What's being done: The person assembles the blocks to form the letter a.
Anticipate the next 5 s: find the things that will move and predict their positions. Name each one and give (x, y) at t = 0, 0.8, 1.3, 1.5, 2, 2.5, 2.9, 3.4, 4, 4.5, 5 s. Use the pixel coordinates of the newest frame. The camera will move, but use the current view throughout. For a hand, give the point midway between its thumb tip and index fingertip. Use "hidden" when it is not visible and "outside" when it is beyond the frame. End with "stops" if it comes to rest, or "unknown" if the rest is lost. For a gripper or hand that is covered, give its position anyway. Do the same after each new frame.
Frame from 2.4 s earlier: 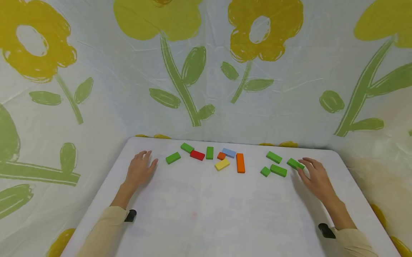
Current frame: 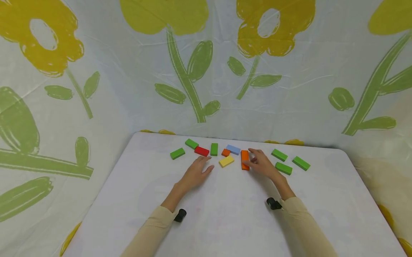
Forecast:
long orange block: (245, 160) (244, 165) (242, 172) (241, 173) stops
small orange square block: (225, 153) (225, 153) (225, 153) (225, 153) (225, 153) (225, 153) (225, 153) (225, 153) (225, 151) (232, 149) (242, 156)
left hand: (213, 163) (223, 168) (228, 169) (231, 169) (235, 170) (240, 170) stops
right hand: (248, 157) (245, 161) (244, 165) (243, 167) (242, 166) (241, 156) (232, 150) (225, 152) (225, 153) (233, 150) (244, 157)

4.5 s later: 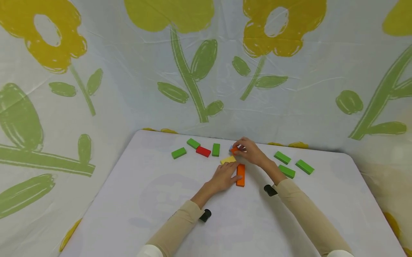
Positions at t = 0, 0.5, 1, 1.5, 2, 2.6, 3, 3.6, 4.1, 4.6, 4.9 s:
small orange square block: (235, 151) (245, 158) (251, 172) (247, 188) (243, 190) stops
left hand: (242, 171) (242, 171) (242, 171) (242, 171) (242, 170) (243, 170) (243, 170) (232, 160) stops
right hand: (236, 151) (247, 159) (253, 173) (249, 187) (246, 190) (244, 181) stops

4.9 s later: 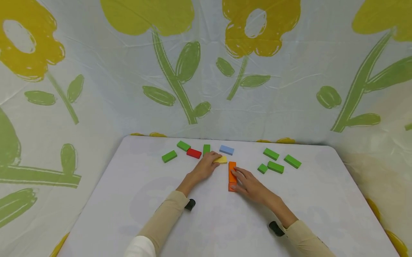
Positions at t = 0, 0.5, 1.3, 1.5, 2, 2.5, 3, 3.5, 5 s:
green rectangular block: (207, 149) (207, 149) (207, 149) (207, 148) (209, 147) (212, 150) (209, 155) (206, 161) (207, 162)
left hand: (222, 161) (225, 162) (223, 158) (217, 151) (210, 148) (213, 150) (211, 155) (208, 160) (211, 160)

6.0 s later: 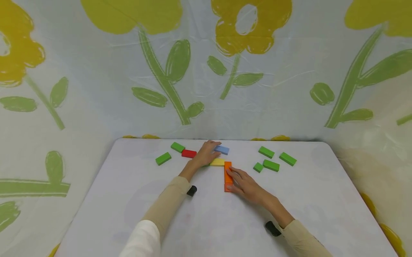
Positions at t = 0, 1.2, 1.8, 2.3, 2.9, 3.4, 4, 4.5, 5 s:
light blue block: (222, 150) (219, 149) (216, 154) (211, 161) (211, 180) (214, 191) (218, 197) (223, 201) (225, 202)
left hand: (222, 149) (221, 150) (219, 155) (213, 164) (215, 181) (217, 193) (221, 199) (225, 199) (227, 196)

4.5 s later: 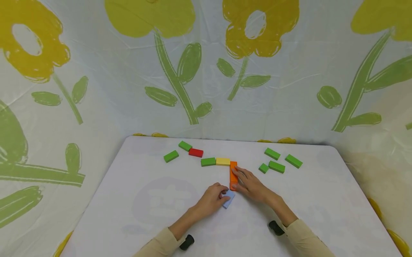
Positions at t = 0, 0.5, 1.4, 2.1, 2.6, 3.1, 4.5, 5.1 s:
left hand: (230, 197) (232, 194) (233, 193) (233, 193) (233, 193) (232, 192) (199, 161) (178, 152)

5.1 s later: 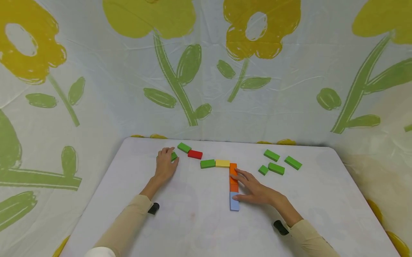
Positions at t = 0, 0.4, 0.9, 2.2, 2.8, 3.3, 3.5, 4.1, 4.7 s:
green rectangular block: (173, 156) (172, 157) (183, 165) (219, 187) stops
left hand: (177, 154) (175, 158) (187, 165) (225, 188) (228, 188) (222, 177) (213, 167) (198, 154) (197, 156)

